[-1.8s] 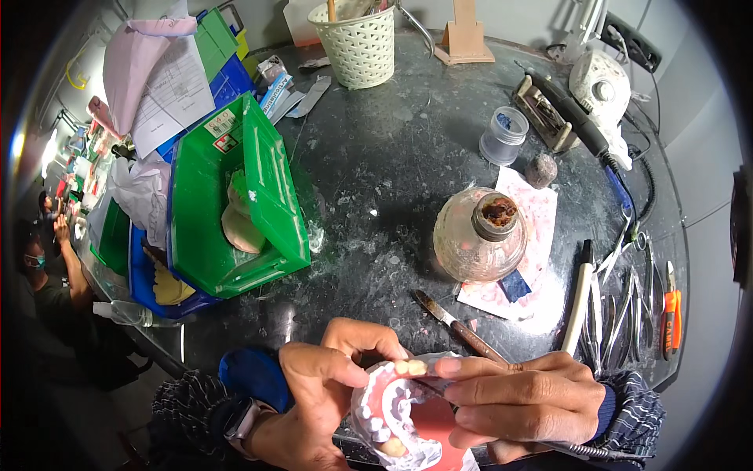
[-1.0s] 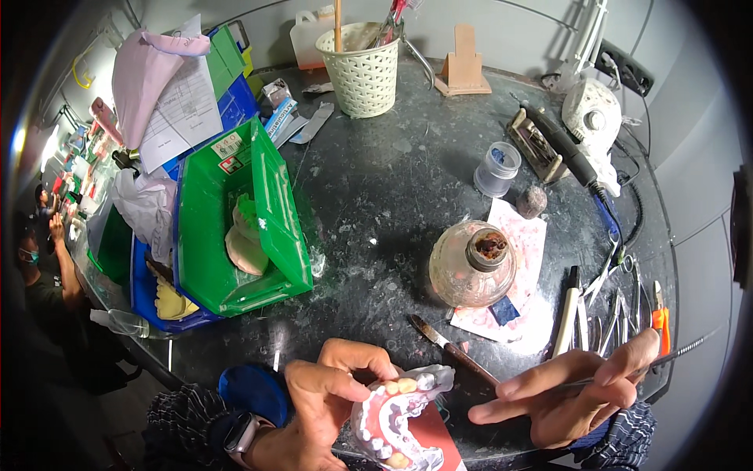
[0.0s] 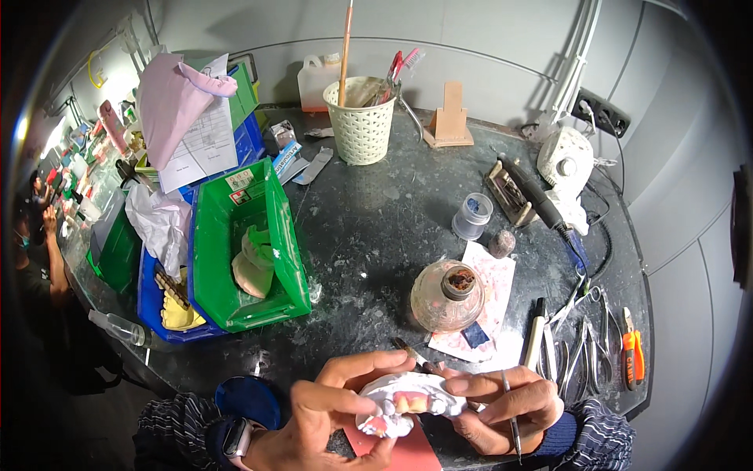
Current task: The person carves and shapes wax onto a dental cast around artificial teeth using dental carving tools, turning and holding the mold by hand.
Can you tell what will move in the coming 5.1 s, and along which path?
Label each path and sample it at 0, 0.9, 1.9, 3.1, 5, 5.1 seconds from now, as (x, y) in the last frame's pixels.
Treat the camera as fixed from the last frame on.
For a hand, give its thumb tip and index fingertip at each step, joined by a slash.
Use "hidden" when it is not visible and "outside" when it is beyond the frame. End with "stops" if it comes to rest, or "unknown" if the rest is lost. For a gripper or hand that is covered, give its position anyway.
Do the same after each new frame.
white dental cast with pink wax and teeth: (407, 400) (405, 404) (390, 451) (391, 451) (397, 402) (401, 396)
thin metal wax carver: (512, 412) (511, 411) (508, 452) (499, 454) (582, 294) (581, 290)
left hand: (405, 437)/(372, 396) (386, 412)/(353, 381) outside/(394, 407) outside/(399, 410) (380, 441)/(401, 354) (373, 418)/(399, 350)
right hand: (458, 420)/(490, 403) (471, 433)/(472, 423) outside/(471, 459) outside/(459, 456) (585, 284)/(566, 273) (586, 280)/(560, 268)

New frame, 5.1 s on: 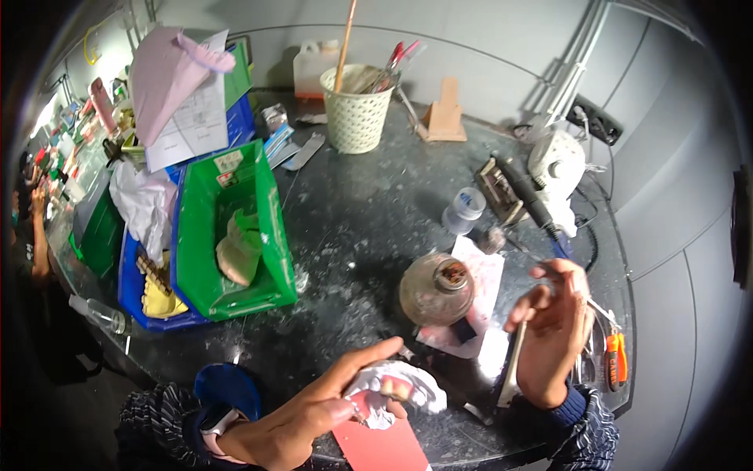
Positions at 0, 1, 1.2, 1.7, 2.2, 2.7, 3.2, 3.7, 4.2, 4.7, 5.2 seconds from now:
white dental cast with pink wax and teeth: (393, 390) (399, 379) (402, 380) (384, 388) (383, 391) (381, 393) (386, 395) (387, 401) (388, 403) (378, 405) (374, 438)
thin metal wax carver: (574, 287) (528, 289) stops
left hand: (365, 413)/(389, 342) (365, 412)/(376, 352) (365, 417)/(375, 356) (371, 400)/(388, 343) (387, 404)/(394, 354) (386, 406)/(395, 360) (391, 413)/(398, 365) (391, 415)/(402, 368) (380, 422)/(394, 363) (398, 436)/(405, 363) outside/(394, 416)
right hand: (580, 278)/(554, 264) (532, 281)/(536, 275) (532, 282)/(537, 277) (537, 283)/(539, 280) (545, 282)/(541, 279) (544, 283)/(539, 280) (544, 283)/(539, 281) (545, 284)/(541, 280) (543, 285)/(538, 281) (539, 286)/(545, 282) (539, 287)/(538, 284)

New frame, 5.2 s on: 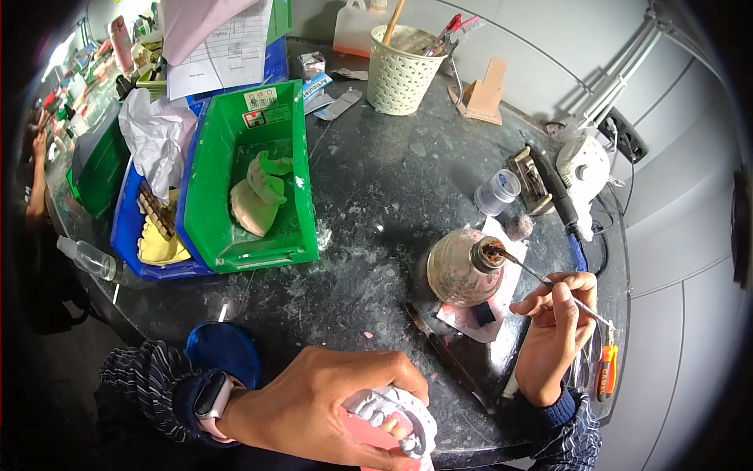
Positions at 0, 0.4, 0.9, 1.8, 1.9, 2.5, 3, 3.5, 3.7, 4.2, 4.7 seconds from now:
white dental cast with pink wax and teeth: (392, 420) (393, 418) (410, 348) (428, 388) (429, 387) (427, 388) stops
thin metal wax carver: (555, 287) (556, 286) (556, 289) (561, 291) (577, 320) (529, 433) stops
left hand: (410, 458)/(419, 398) (411, 444)/(421, 392) (394, 407)/(399, 299) (407, 422)/(428, 352) (409, 420)/(432, 356) (405, 424)/(427, 364) (402, 425)/(427, 365) (402, 424)/(424, 368) (402, 422)/(420, 366) stops
right hand: (565, 282)/(562, 279) (566, 281)/(563, 279) (561, 280)/(565, 282) (572, 287)/(579, 288) (590, 316)/(598, 315) (523, 448)/(585, 407) (522, 450)/(569, 424) (518, 448)/(569, 420) (506, 449)/(559, 424) (500, 445)/(561, 420) (518, 456)/(562, 428)

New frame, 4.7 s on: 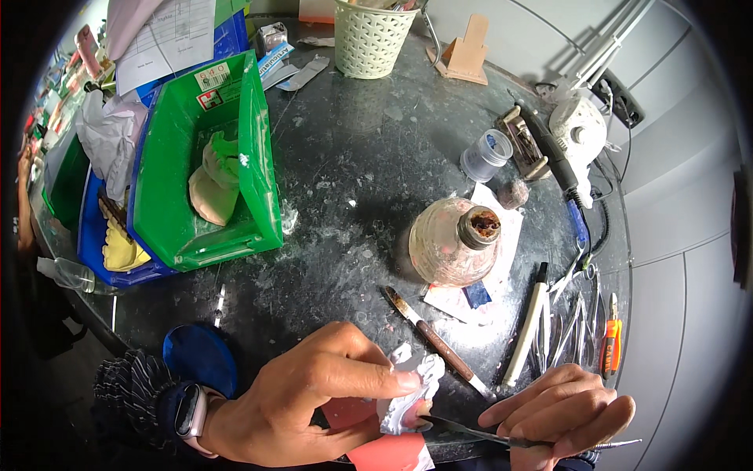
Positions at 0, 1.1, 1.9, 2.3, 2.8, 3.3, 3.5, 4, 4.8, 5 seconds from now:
thin metal wax carver: (529, 443) (538, 427) (543, 407) (532, 405) (533, 407) (537, 406) (537, 405) (538, 407) (536, 404) (538, 399)
left hand: (395, 421)/(398, 371) (392, 421)/(408, 362) (393, 429)/(401, 363) (392, 433)/(400, 355) (394, 442)/(405, 362) (398, 439)/(399, 357) stops
right hand: (520, 468)/(571, 438) (542, 445)/(583, 399) (575, 407)/(597, 359) (555, 396)/(570, 355) (556, 398)/(573, 361) (560, 398)/(575, 358) (561, 399)/(580, 357) (560, 403)/(577, 359) (558, 398)/(576, 357) (560, 393)/(580, 352)

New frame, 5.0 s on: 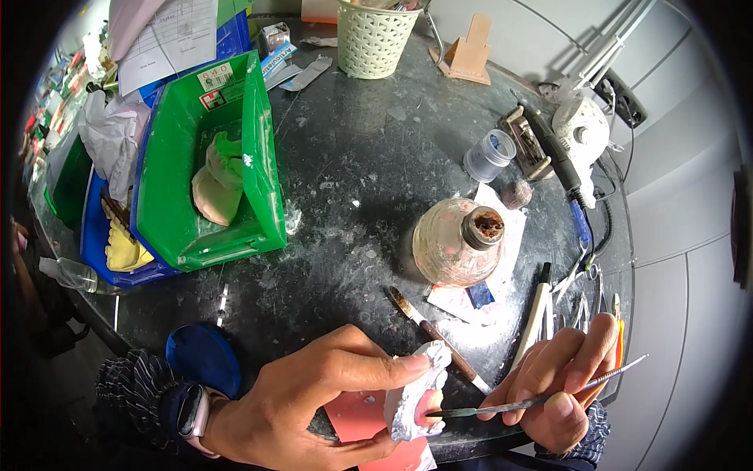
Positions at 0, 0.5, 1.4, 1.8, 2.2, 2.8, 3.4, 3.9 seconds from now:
white dental cast with pink wax and teeth: (416, 393) (412, 392) (408, 377) (381, 382) (376, 374) (389, 370) (404, 382) (398, 393)
thin metal wax carver: (540, 400) (536, 398) (578, 266) (555, 256) stops
left hand: (401, 440)/(403, 361) (394, 439)/(403, 360) (404, 446)/(410, 317) (332, 422)/(405, 321) (377, 411)/(397, 335) (405, 446)/(407, 317) (403, 470)/(409, 329) outside/(400, 325)
right hand: (562, 394)/(582, 353) (557, 397)/(582, 353) (600, 275)/(590, 262) (575, 259)/(563, 255) (574, 256)/(561, 252) (582, 255)/(564, 250) (581, 257)/(569, 256) (583, 256)/(560, 249)

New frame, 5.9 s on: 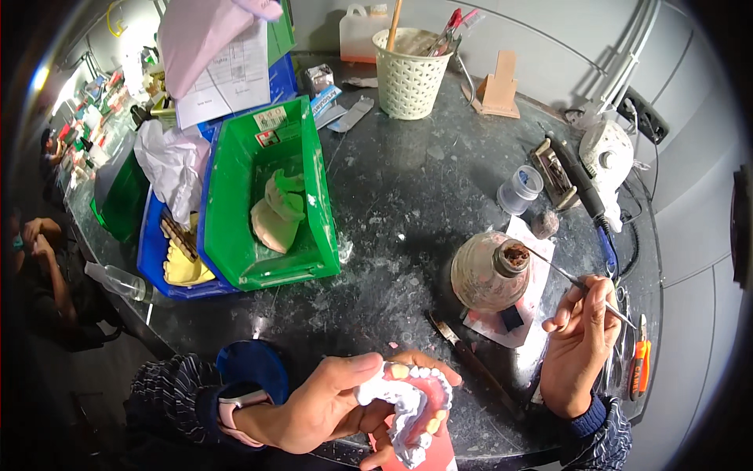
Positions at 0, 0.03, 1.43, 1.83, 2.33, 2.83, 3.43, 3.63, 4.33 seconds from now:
white dental cast with pink wax and teeth: (412, 406) (413, 408) (402, 418) (407, 421) (403, 419) (401, 418) (406, 423) stops
thin metal wax carver: (579, 285) (578, 285) (519, 394) (518, 396) (522, 405) (517, 400) (514, 402) (517, 409) (527, 414)
left hand: (353, 310)/(444, 378) (357, 312)/(444, 380) (402, 367)/(418, 440) (399, 354)/(417, 451) (394, 353)/(414, 402) (403, 368)/(421, 421) (399, 352)/(430, 411) stops
right hand: (599, 281)/(581, 281) (601, 282)/(583, 280) (552, 406)/(535, 394) (551, 400)/(537, 393) (567, 406)/(531, 406) (566, 404)/(529, 404) (516, 430)/(532, 401) (526, 434)/(533, 406) (522, 438)/(538, 413)

